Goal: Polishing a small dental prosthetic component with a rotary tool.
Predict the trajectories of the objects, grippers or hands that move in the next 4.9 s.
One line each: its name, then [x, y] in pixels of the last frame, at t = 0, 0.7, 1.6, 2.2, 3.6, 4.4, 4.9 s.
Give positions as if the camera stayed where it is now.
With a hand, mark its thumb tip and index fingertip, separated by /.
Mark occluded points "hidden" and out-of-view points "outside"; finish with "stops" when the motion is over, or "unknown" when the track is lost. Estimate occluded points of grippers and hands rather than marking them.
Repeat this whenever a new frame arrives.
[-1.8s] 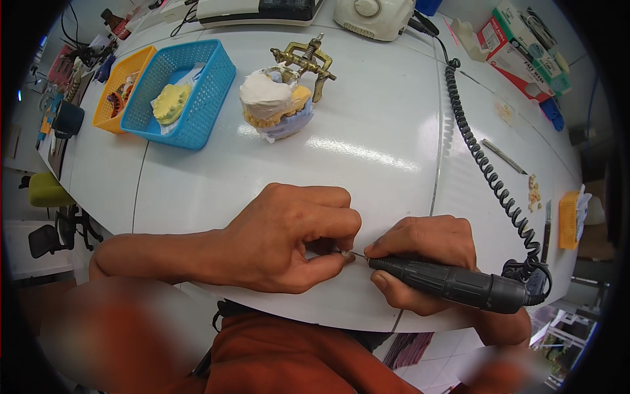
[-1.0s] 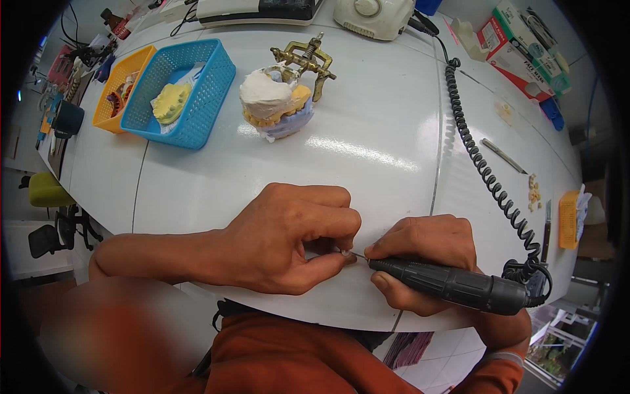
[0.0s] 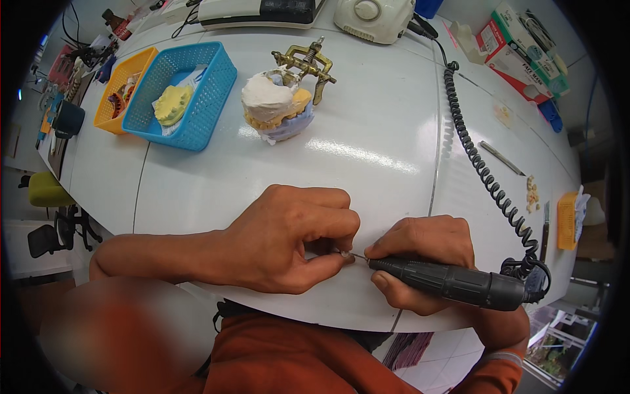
dark gray rotary handpiece: [448, 281] [446, 282] [446, 280] [446, 281] [467, 200] [467, 202] [468, 209]
small tooth-colored dental crown: hidden hidden [346, 254] [346, 256] hidden hidden [337, 176]
right hand: [378, 272]/[376, 255] [378, 274]/[377, 259] [377, 272]/[376, 256] [378, 273]/[377, 257] [413, 207]/[391, 196] [409, 210]/[390, 197] [408, 213]/[393, 198]

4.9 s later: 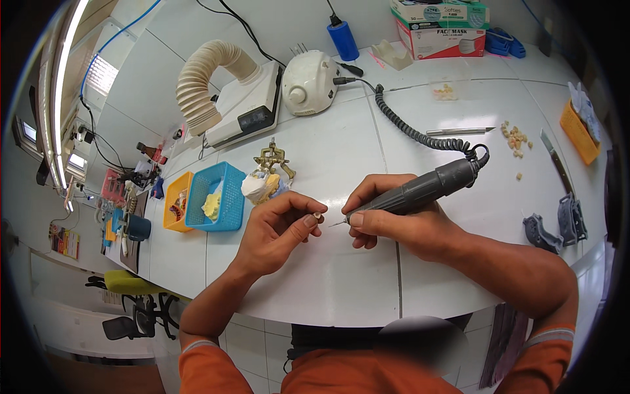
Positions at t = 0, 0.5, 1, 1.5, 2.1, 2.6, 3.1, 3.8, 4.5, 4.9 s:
dark gray rotary handpiece: [415, 194] [419, 208] [420, 213] [413, 230] [410, 247] [406, 255] [414, 258] stops
small tooth-colored dental crown: [318, 217] [316, 229] [319, 235] [324, 242] [328, 244] [331, 247] [334, 251] [337, 253] stops
left hand: [313, 222]/[321, 210] [313, 236]/[313, 223] [319, 246]/[315, 229] [320, 250]/[316, 239] [322, 250]/[327, 239] [327, 255]/[332, 241] [334, 259]/[331, 248] [335, 259]/[337, 248] stops
right hand: [352, 220]/[349, 215] [364, 234]/[358, 224] [364, 241]/[358, 229] [356, 251]/[350, 234] [353, 263]/[345, 241] [353, 268]/[342, 245] [361, 265]/[351, 247] stops

